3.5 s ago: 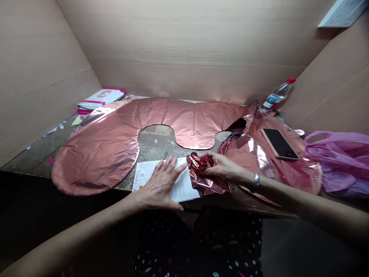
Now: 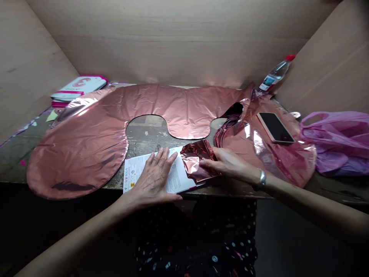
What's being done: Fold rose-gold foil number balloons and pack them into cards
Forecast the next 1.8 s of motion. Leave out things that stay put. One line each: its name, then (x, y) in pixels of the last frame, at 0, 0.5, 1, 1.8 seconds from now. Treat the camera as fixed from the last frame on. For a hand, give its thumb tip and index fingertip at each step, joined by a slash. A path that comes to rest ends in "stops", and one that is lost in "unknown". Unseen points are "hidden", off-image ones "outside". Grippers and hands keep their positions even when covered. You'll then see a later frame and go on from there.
folded rose-gold foil balloon: (199, 161) (197, 163) (194, 162) (189, 158)
left hand: (179, 198)/(177, 154) (181, 199)/(176, 153) (173, 204)/(175, 153) (166, 194)/(169, 144)
right hand: (200, 161)/(204, 164) (191, 165)/(193, 165) (191, 165)/(189, 154) (183, 162)/(181, 158)

